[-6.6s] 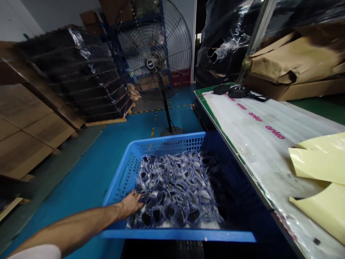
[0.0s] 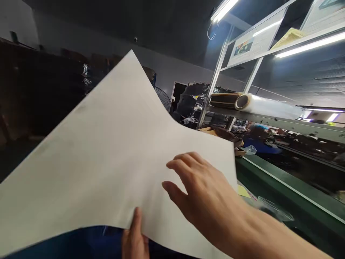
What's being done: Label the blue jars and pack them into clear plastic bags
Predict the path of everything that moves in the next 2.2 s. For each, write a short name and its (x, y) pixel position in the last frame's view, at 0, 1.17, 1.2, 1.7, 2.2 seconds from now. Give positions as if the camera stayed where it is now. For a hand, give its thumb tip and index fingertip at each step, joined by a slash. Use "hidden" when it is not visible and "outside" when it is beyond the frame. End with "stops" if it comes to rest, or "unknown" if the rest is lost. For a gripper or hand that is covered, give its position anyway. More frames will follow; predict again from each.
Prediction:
large white cardboard sheet: (127, 165) (151, 203) (152, 203) (151, 208) (149, 194)
left hand: (137, 219)/(135, 214) (145, 204)/(145, 201) (139, 202)/(140, 197) (120, 195)/(115, 193) (113, 183)/(107, 182)
right hand: (166, 181)/(166, 170) (172, 206)/(173, 202) (172, 206)/(174, 203) (174, 212)/(177, 210) (175, 203)/(177, 197)

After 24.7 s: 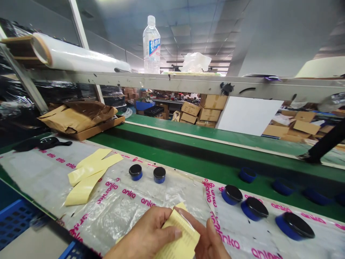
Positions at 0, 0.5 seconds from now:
left hand: (185, 235)/(190, 238) (184, 231)/(183, 242)

